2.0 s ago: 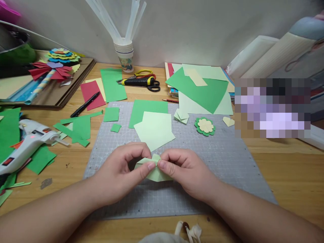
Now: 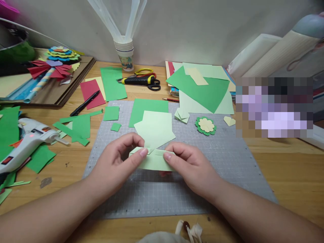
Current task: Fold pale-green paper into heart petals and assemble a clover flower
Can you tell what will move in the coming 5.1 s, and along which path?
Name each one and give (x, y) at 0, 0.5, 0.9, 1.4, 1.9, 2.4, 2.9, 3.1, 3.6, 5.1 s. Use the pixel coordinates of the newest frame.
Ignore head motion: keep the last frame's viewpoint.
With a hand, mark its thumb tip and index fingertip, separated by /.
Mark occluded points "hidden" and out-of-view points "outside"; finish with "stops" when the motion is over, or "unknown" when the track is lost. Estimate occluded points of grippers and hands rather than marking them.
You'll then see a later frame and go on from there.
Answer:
folded pale-green paper strip: (153, 160) (157, 165) (159, 164) (157, 167) (157, 169) (158, 173) (157, 175) (158, 178) (164, 167) (174, 159)
left hand: (148, 149)/(145, 153) (154, 158)/(155, 164) (156, 161)/(157, 162) (156, 158)/(154, 166) (156, 160)/(153, 168) (158, 167)/(152, 171) (157, 163)/(153, 173) (155, 158)/(152, 176) (156, 159)/(151, 168) (158, 162)/(159, 166)
right hand: (162, 154)/(165, 168) (163, 157)/(163, 162) (162, 158)/(162, 164) (163, 157)/(165, 168) (163, 160)/(166, 171) (160, 166)/(161, 179) (160, 162)/(164, 170) (160, 159)/(165, 168) (159, 158)/(164, 163) (161, 158)/(159, 163)

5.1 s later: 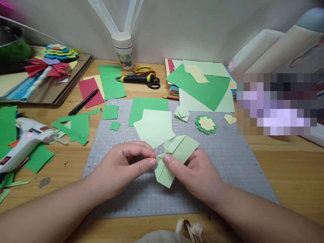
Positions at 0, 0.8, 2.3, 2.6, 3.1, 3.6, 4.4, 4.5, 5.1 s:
folded pale-green paper strip: (174, 159) (173, 162) (170, 161) (170, 163) (167, 171) (172, 159) (171, 161) (171, 161) (168, 165)
left hand: (157, 161)/(159, 165) (159, 164)/(156, 167) (155, 164)/(150, 174) (155, 164)/(151, 171) (152, 171)/(149, 181) (157, 160)/(157, 166) (159, 163)/(157, 167) (159, 163)/(156, 168) (156, 166)/(148, 178)
right hand: (161, 157)/(159, 163) (159, 161)/(155, 164) (156, 166)/(157, 173) (155, 167)/(161, 176) (157, 175)/(169, 185) (155, 164)/(159, 173) (158, 163)/(159, 172) (158, 163)/(161, 174) (155, 167)/(149, 175)

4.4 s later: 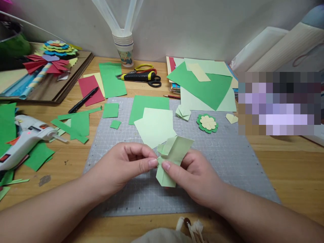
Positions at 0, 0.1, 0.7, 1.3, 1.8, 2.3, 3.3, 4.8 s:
folded pale-green paper strip: (173, 160) (173, 160) (169, 164) (167, 176) (171, 165) (173, 168) (172, 171) (169, 176)
left hand: (160, 162)/(158, 166) (160, 162)/(157, 167) (157, 165)/(149, 177) (158, 165)/(153, 168) (155, 153)/(156, 161) (159, 161)/(156, 167) (160, 169)/(154, 170) (158, 164)/(152, 171)
right hand: (159, 162)/(161, 171) (159, 162)/(162, 173) (157, 166)/(151, 174) (155, 167)/(159, 174) (159, 162)/(158, 163) (159, 163)/(159, 164) (160, 169)/(162, 172) (156, 169)/(164, 176)

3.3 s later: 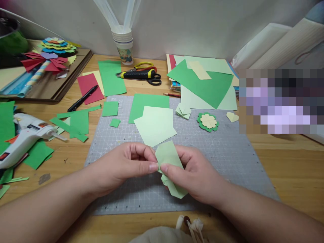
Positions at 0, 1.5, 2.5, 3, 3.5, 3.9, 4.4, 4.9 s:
folded pale-green paper strip: (172, 169) (169, 174) (166, 178) (169, 169) (168, 172) (168, 171) (168, 172) (167, 173)
left hand: (160, 167)/(154, 169) (157, 162)/(152, 169) (150, 170)/(149, 178) (158, 155)/(158, 161) (162, 165)/(156, 162) (160, 161)/(156, 163) (162, 163)/(156, 164) (160, 161)/(157, 165)
right hand: (159, 168)/(162, 170) (155, 167)/(164, 174) (158, 175)/(170, 188) (160, 159)/(162, 168) (159, 163)/(166, 176) (158, 162)/(159, 169) (157, 164)/(164, 175) (159, 163)/(158, 172)

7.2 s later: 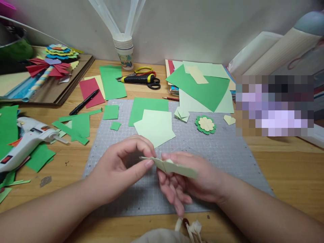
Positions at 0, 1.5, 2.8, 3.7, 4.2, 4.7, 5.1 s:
folded pale-green paper strip: (169, 167) (162, 159) (160, 164) (161, 149) (164, 144) (162, 149) (161, 148)
left hand: (153, 160)/(150, 164) (154, 160)/(156, 153) (152, 166)/(160, 167) (146, 167)/(159, 168) (157, 156)/(148, 154) (159, 162)/(149, 164) (157, 161)/(147, 165)
right hand: (160, 152)/(163, 179) (163, 159)/(167, 162) (161, 166)/(161, 172) (164, 152)/(154, 168) (165, 150)/(157, 167) (161, 158)/(157, 178) (152, 166)/(153, 176)

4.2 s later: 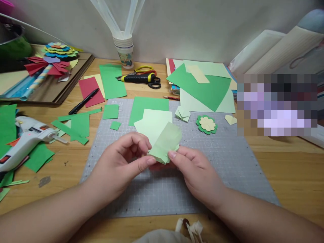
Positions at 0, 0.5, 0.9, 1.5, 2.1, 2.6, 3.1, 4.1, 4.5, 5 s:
folded pale-green paper strip: (165, 144) (162, 150) (162, 149) (165, 145) (164, 146) (165, 148) (166, 151) (168, 150) (165, 154) (164, 158)
left hand: (157, 157)/(148, 155) (160, 162)/(149, 164) (157, 161)/(148, 166) (157, 155)/(151, 162) (155, 154)/(151, 163) (155, 156)/(151, 165) (160, 157)/(154, 163) (150, 153)/(146, 172) (152, 170)/(162, 176) (154, 175)/(162, 178)
right hand: (166, 150)/(157, 167) (162, 158)/(157, 179) (153, 166)/(153, 176) (155, 157)/(152, 167) (155, 158)/(152, 170) (155, 160)/(155, 166) (153, 161)/(153, 171) (156, 159)/(157, 178) (159, 160)/(169, 181) (160, 167)/(173, 180)

